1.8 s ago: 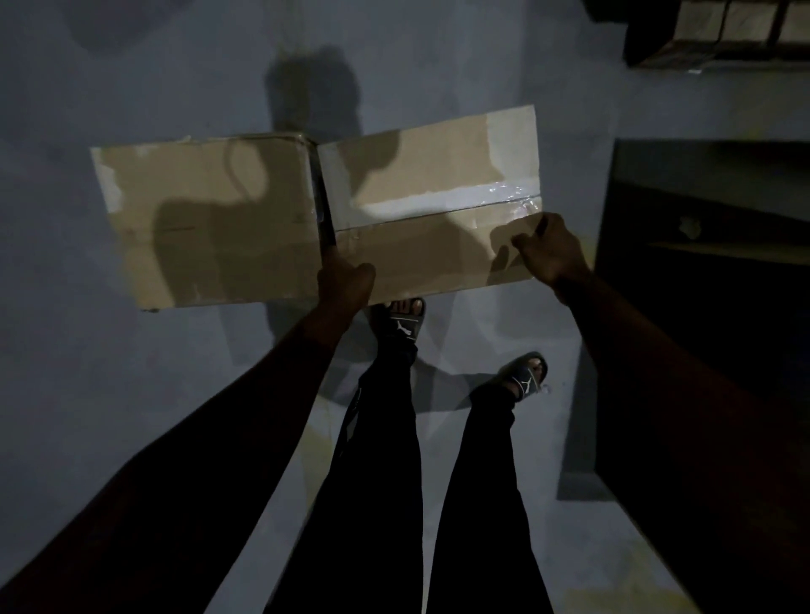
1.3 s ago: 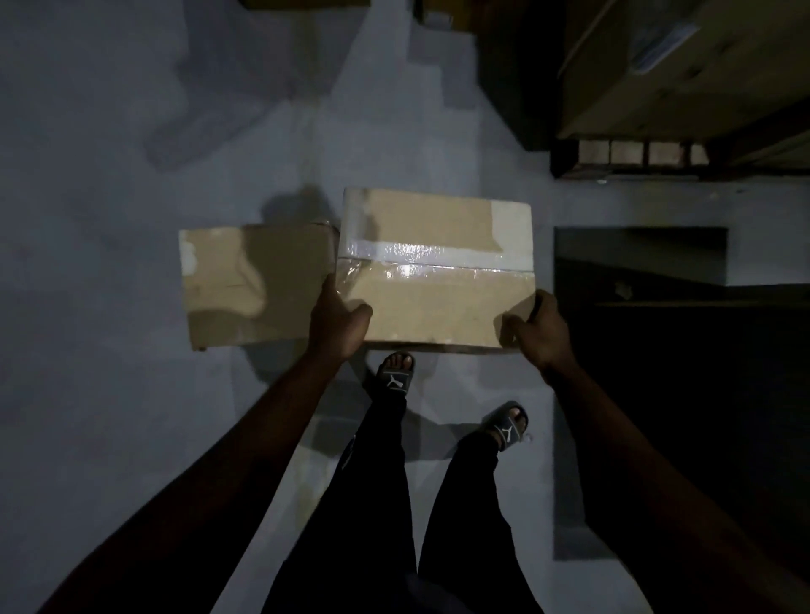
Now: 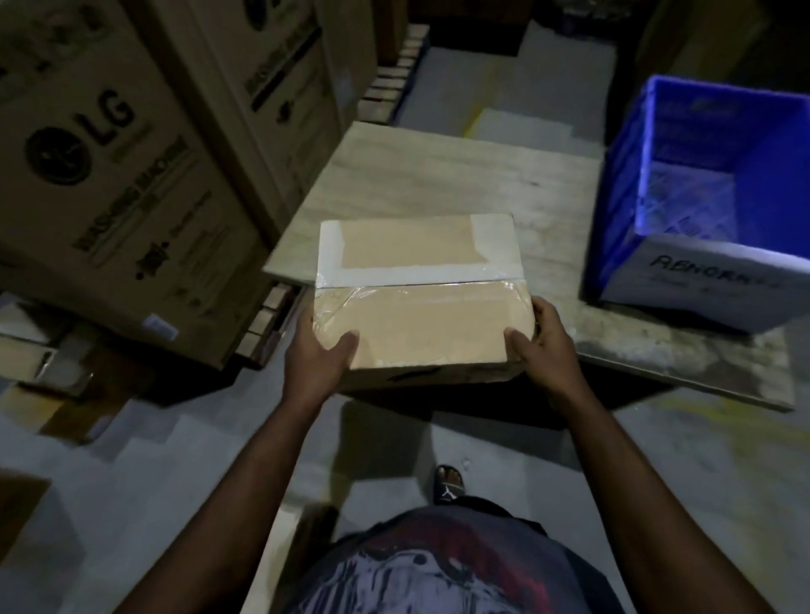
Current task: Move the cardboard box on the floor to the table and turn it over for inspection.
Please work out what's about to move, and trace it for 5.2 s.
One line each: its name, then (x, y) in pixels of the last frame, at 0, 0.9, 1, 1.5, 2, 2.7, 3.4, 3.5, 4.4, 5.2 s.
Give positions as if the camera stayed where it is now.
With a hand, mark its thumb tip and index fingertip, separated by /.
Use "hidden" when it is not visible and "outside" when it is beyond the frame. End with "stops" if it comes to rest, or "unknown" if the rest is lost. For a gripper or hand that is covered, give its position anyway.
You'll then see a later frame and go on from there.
taped cardboard box with a torn side: (420, 294) (433, 198) (432, 197) (451, 187) (453, 186) (450, 157) (453, 142) (454, 144) (456, 154) (436, 181)
left hand: (354, 332)/(329, 304) (373, 216)/(359, 195) (372, 212)/(361, 191) (386, 203)/(375, 180) (392, 191)/(375, 205) (371, 144)/(381, 169) (387, 117)/(386, 118) (389, 115)/(388, 118) (377, 156)/(389, 164) (383, 177)/(377, 180)
right hand: (509, 330)/(524, 298) (493, 244)/(517, 224) (490, 242)/(514, 223) (504, 227)/(525, 207) (504, 218)/(530, 215) (532, 154)/(526, 168) (529, 130)/(527, 129) (531, 127)/(526, 130) (526, 171)/(519, 170) (483, 189)/(505, 185)

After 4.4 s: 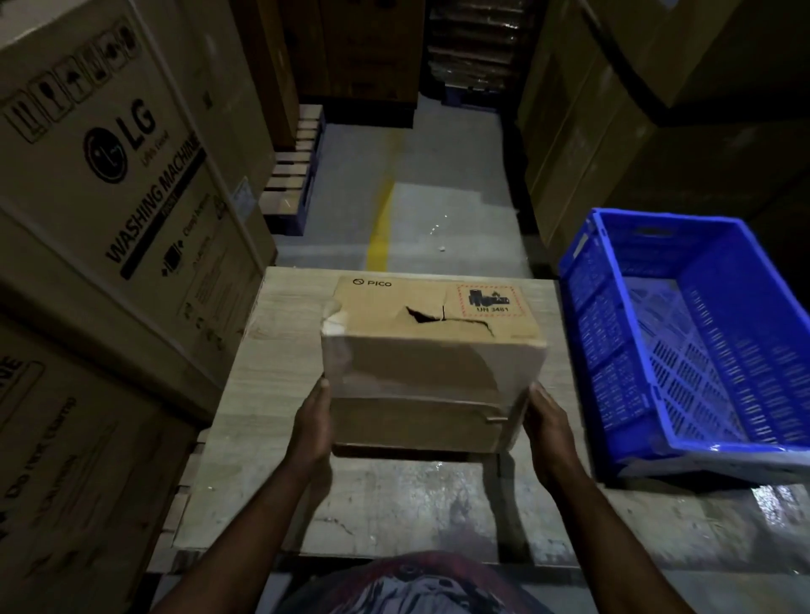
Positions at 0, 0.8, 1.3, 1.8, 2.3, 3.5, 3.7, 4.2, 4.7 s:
taped cardboard box with a torn side: (430, 361) (410, 391) (411, 391) (420, 390) (411, 395) (425, 366) (419, 369) (417, 371) (443, 372)
left hand: (325, 377)/(342, 374) (337, 397)/(327, 389) (314, 412)/(318, 411) (328, 410)/(321, 386) (325, 401)/(321, 379) (321, 417)/(324, 409) (352, 365)/(326, 313) (358, 396)/(315, 328) (384, 390)/(363, 347)
right hand: (526, 382)/(512, 370) (477, 406)/(494, 381) (499, 424)/(492, 417) (520, 415)/(533, 369) (511, 404)/(508, 382) (526, 387)/(519, 351) (485, 406)/(475, 369) (498, 389)/(495, 363) (519, 387)/(536, 350)

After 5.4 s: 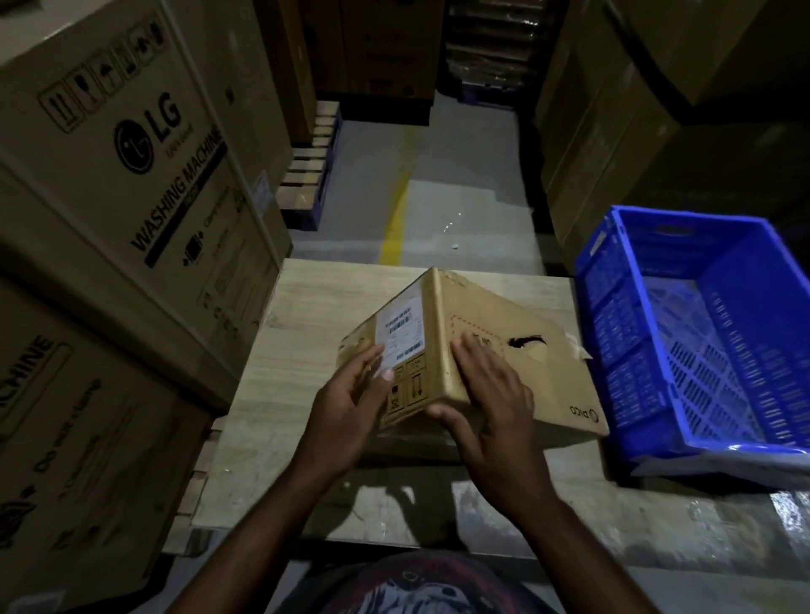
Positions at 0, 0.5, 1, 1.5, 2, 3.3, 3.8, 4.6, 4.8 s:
taped cardboard box with a torn side: (466, 362) (440, 372) (433, 375) (463, 352) (444, 345) (381, 359) (429, 357) (421, 372) (432, 391)
left hand: (388, 370)/(385, 341) (352, 373)/(334, 334) (343, 382)/(333, 347) (384, 378)/(360, 354) (418, 336)/(386, 288) (280, 377)/(311, 362) (336, 368)/(297, 340) (333, 361)/(311, 325) (349, 369)/(331, 341)
right hand: (435, 399)/(458, 336) (504, 405)/(540, 385) (515, 398)/(524, 376) (508, 364)/(537, 316) (475, 388)/(488, 332) (449, 388)/(462, 352) (456, 351)/(487, 302) (503, 396)/(507, 383) (523, 388)/(529, 374)

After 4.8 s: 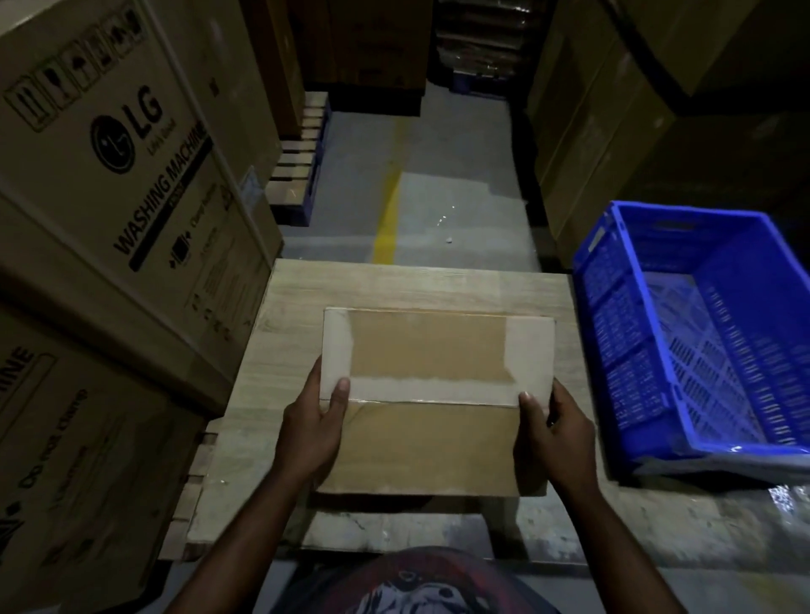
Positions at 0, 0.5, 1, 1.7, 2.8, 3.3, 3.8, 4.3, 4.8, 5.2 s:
taped cardboard box with a torn side: (434, 400) (435, 393) (435, 385) (434, 383) (434, 383) (434, 383) (437, 405) (436, 361) (437, 368) (438, 369)
left hand: (348, 380)/(328, 350) (370, 389)/(332, 353) (368, 377)/(338, 345) (410, 407)/(396, 359) (385, 333)/(373, 304) (372, 319)/(339, 292) (333, 325)/(335, 351) (333, 330)/(344, 331) (349, 375)/(332, 355) (380, 366)/(364, 319)
right hand: (527, 394)/(532, 379) (495, 401)/(527, 372) (494, 383)/(519, 359) (444, 408)/(461, 366) (482, 331)/(488, 308) (492, 320)/(524, 297) (531, 333)/(512, 363) (538, 339)/(538, 340) (541, 389)/(546, 368) (447, 390)/(460, 349)

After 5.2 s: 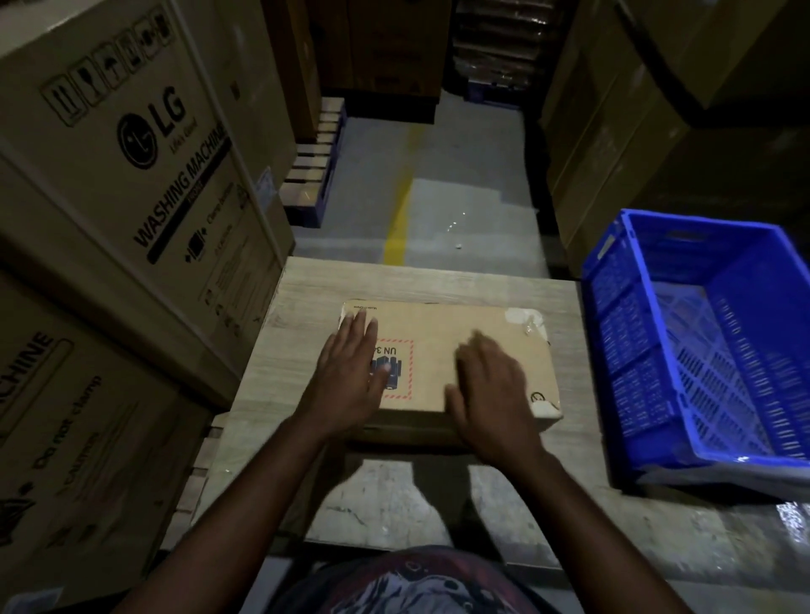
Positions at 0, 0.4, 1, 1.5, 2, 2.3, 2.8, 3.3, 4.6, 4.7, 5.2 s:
taped cardboard box with a torn side: (443, 367) (443, 367) (443, 367) (443, 367) (443, 367) (443, 367) (441, 378) (439, 387) (438, 400) stops
left hand: (386, 361)/(372, 315) (393, 356)/(377, 313) (413, 352)/(407, 311) (419, 352)/(407, 309) (442, 337)/(436, 297) (442, 338)/(437, 298) (366, 324)/(331, 300) (347, 328)/(338, 333) (404, 432)/(392, 387) (403, 434)/(391, 390) (426, 421)/(412, 373)
right hand: (451, 386)/(465, 348) (407, 364)/(418, 323) (438, 350)/(461, 310) (447, 349)/(465, 313) (490, 327)/(510, 295) (493, 327)/(513, 296) (533, 337)/(558, 316) (548, 348)/(552, 353) (428, 429)/(434, 386) (428, 428)/(435, 388) (471, 415)/(487, 379)

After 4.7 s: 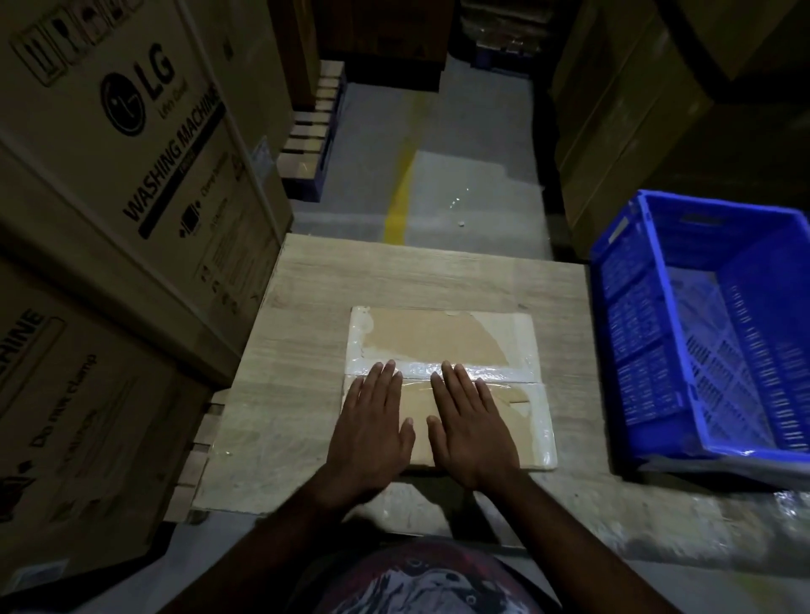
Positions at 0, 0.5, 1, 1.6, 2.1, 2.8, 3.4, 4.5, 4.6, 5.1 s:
taped cardboard box with a torn side: (447, 387) (447, 387) (447, 387) (447, 387) (456, 389) (495, 357) (477, 368) (467, 371) stops
left hand: (407, 422)/(395, 377) (430, 409)/(416, 360) (425, 374)/(405, 328) (388, 347)/(358, 315) (393, 331)/(354, 315) (391, 394)/(371, 388) (385, 356)/(387, 310) (414, 357)/(402, 307) (417, 357)/(404, 305) (452, 360)/(440, 303)
right hand: (432, 417)/(439, 375) (476, 404)/(493, 367) (474, 360)/(490, 328) (505, 355)/(529, 330) (529, 342)/(536, 335) (492, 321)/(486, 272) (437, 397)/(432, 324) (434, 362)/(436, 317) (436, 362)/(436, 317) (478, 357)/(482, 314)

